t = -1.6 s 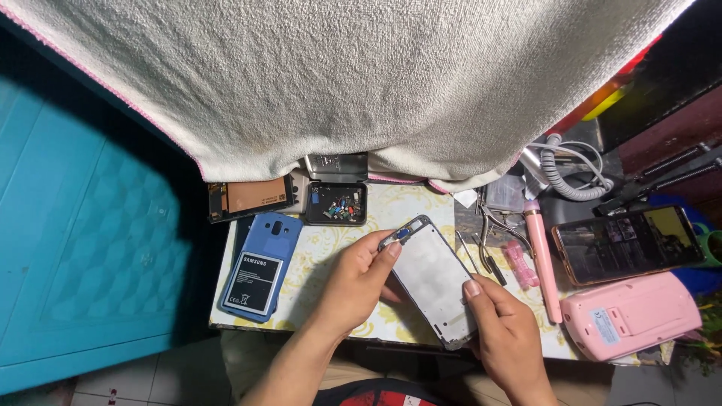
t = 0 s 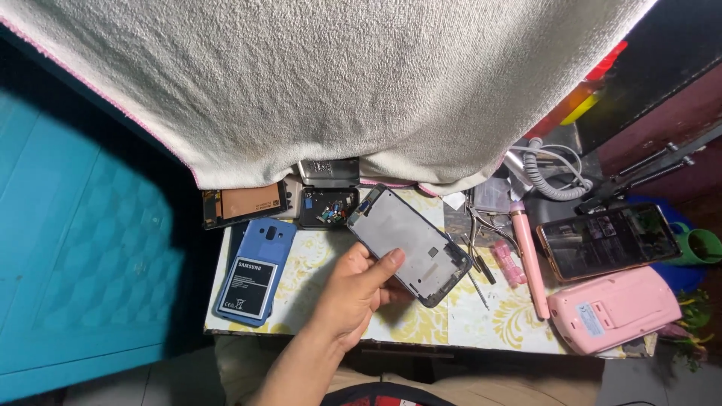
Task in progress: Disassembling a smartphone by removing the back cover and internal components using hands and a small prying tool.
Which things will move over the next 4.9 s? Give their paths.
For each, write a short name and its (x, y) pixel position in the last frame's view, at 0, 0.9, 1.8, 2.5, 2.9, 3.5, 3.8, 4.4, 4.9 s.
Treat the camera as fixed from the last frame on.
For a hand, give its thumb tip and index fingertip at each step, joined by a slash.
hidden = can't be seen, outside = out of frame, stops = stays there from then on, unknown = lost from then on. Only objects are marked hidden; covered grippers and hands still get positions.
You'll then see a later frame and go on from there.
blue smartphone body: (408, 246) (425, 286) (437, 303) (440, 280) (437, 271) (436, 282) (443, 293) (434, 275) (437, 308)
left hand: (401, 254)/(392, 249) (426, 267)/(408, 265) (438, 252)/(448, 247) (427, 269)/(437, 265) (422, 268)/(414, 288) (409, 260)/(401, 228) (429, 265)/(428, 254) (415, 253)/(411, 244) (447, 261)/(448, 246)
right hand: (597, 338)/(596, 282) (462, 271)/(455, 269) (471, 260)/(453, 263) (470, 264)/(462, 275) (458, 256)/(464, 265) (470, 278)/(457, 267) (464, 270)/(459, 261) (470, 262)/(462, 263) (462, 268)/(455, 254)

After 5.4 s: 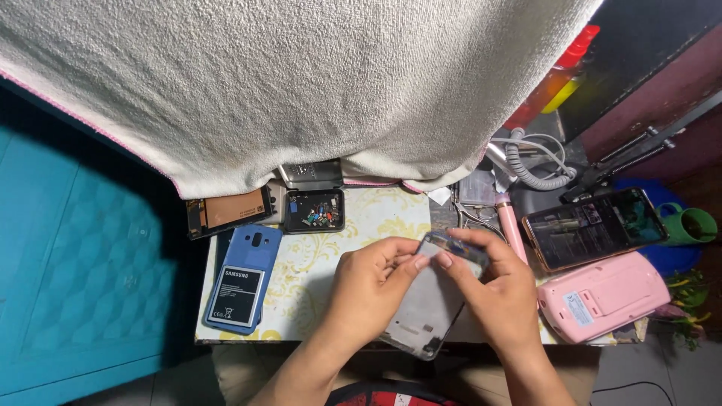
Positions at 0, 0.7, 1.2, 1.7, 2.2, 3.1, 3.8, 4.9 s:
blue smartphone body: (434, 297) (445, 306) (436, 310) (438, 291) (440, 292) (445, 308) (441, 303) (432, 268)
left hand: (422, 260)/(424, 254) (423, 249)/(434, 250) (424, 271)/(426, 247) (418, 258)/(422, 252) (435, 268)/(434, 258) (442, 249)/(458, 227) (440, 253)/(444, 231) (409, 242)/(406, 229)
right hand: (447, 257)/(452, 237) (468, 251)/(446, 257) (448, 284)/(428, 288) (452, 273)/(449, 253) (459, 267)/(451, 260) (457, 256)/(452, 246) (455, 253)/(446, 226) (464, 251)/(456, 237)

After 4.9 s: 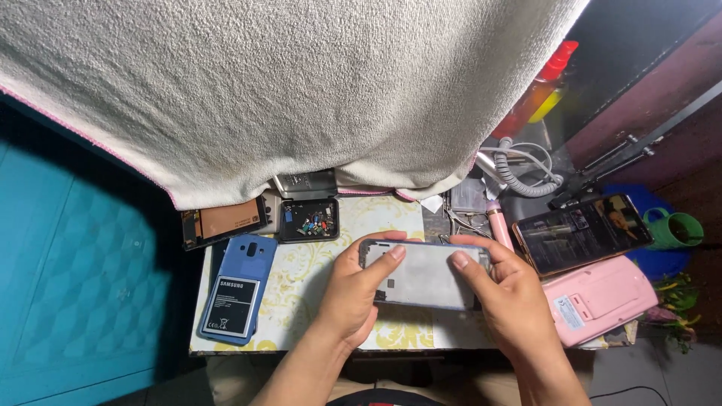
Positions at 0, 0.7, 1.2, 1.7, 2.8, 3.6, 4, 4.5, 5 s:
blue smartphone body: (424, 275) (406, 264) (409, 273) (404, 282) (423, 323) (402, 310) (401, 300) (379, 309) (379, 309)
small black-handled screwdriver: hidden hidden hidden (468, 259) (468, 259) (468, 259) (464, 261) (459, 264) (455, 266)
left hand: (401, 250)/(398, 237) (380, 245)/(385, 229) (363, 255)/(360, 229) (379, 280)/(394, 277) (380, 289)/(404, 288) (402, 344)/(394, 276) (392, 327)/(390, 274) unknown
right hand: (455, 258)/(447, 244) (459, 264)/(440, 268) (454, 295)/(446, 272) (447, 309)/(440, 268) (435, 292)/(423, 301) (414, 284)/(419, 284) (468, 262)/(479, 259) (434, 291)/(436, 283) (456, 289)/(455, 271)

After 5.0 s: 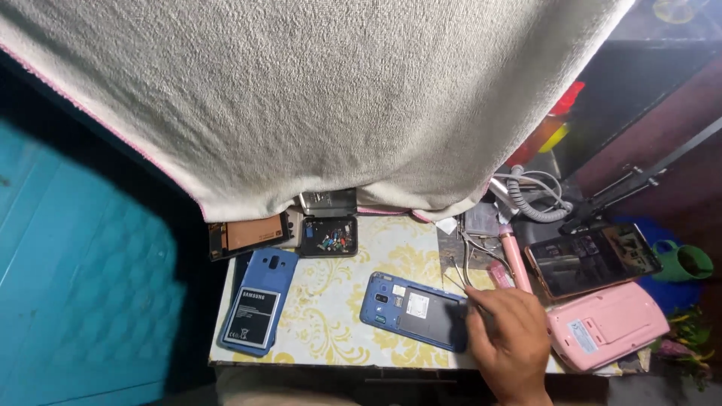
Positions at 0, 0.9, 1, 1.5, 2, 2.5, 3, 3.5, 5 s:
small black-handled screwdriver: (470, 290) (476, 308) (476, 307) (433, 334) (466, 295) (463, 300) (460, 301) (464, 295) hidden
left hand: outside/(475, 401) (317, 229)/(317, 231) (316, 230)/(315, 233) (369, 283)/(373, 287) (418, 297)/(425, 300) (418, 300)/(426, 302) (420, 301)/(426, 302) (428, 306)/(435, 297) (412, 313)/(426, 256)
right hand: (471, 312)/(471, 295) (469, 318)/(476, 306) (469, 318)/(475, 307) (440, 347)/(438, 333) (462, 299)/(492, 278) (457, 305)/(489, 293) (457, 306)/(488, 292) (459, 299)/(489, 283) (432, 329)/(428, 323)

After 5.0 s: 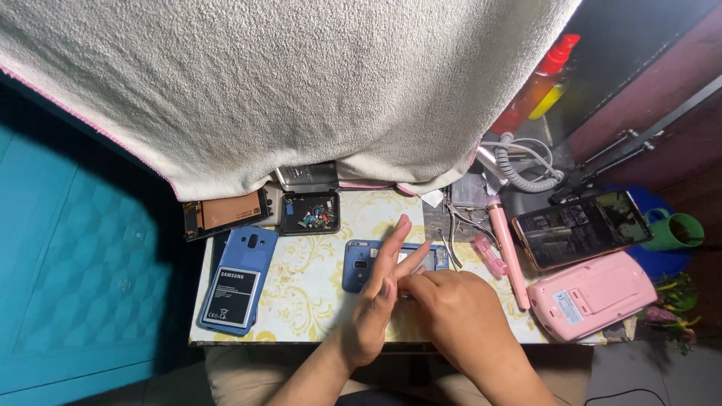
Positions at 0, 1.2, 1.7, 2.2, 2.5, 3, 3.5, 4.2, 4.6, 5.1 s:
left hand: (386, 283)/(405, 225) (378, 296)/(365, 255) (359, 300)/(363, 246) (362, 303)/(359, 241) (374, 292)/(354, 240) (361, 255)/(350, 222) (370, 249)/(361, 214) (378, 268)/(361, 217) (381, 271)/(364, 217) (386, 275)/(367, 216)
right hand: (415, 300)/(411, 293) (422, 268)/(423, 252) (408, 233)/(402, 223) (399, 296)/(412, 255) (400, 304)/(412, 249) (391, 307)/(410, 250) (430, 260)/(449, 222) (429, 289)/(410, 257) (418, 288)/(406, 267) (443, 271)/(434, 256)

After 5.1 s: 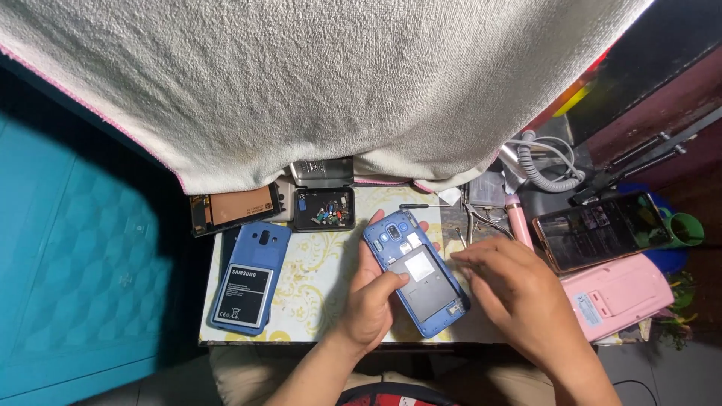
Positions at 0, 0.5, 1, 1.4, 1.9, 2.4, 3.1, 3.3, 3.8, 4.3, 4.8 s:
blue smartphone body: (416, 273) (415, 273) (415, 274) (414, 273) (412, 274) (409, 271) (407, 266) (411, 267) (422, 283) (425, 300) (424, 299)
metal nippers: (479, 222) (479, 222) (472, 219) (526, 194) (514, 282) (484, 292) (463, 277) (463, 275) (453, 271) (431, 275) (427, 274)
left hand: (407, 276)/(385, 214) (410, 270)/(381, 214) (410, 272)/(380, 214) (410, 270)/(380, 214) (409, 270)/(379, 214) (407, 270)/(374, 214) (405, 275)/(371, 216) (407, 278)/(372, 216) (412, 280)/(394, 218) (411, 279)/(419, 228) (411, 278)/(417, 222)
right hand: (466, 273)/(458, 257) (466, 236)/(500, 226) (494, 233)/(494, 223) (523, 209)/(540, 174) (577, 264)/(506, 268) (519, 277)/(466, 282) (481, 259)/(442, 280) (475, 257)/(443, 286) (473, 261)/(436, 263) (446, 285)/(421, 253) (438, 288)/(417, 251)

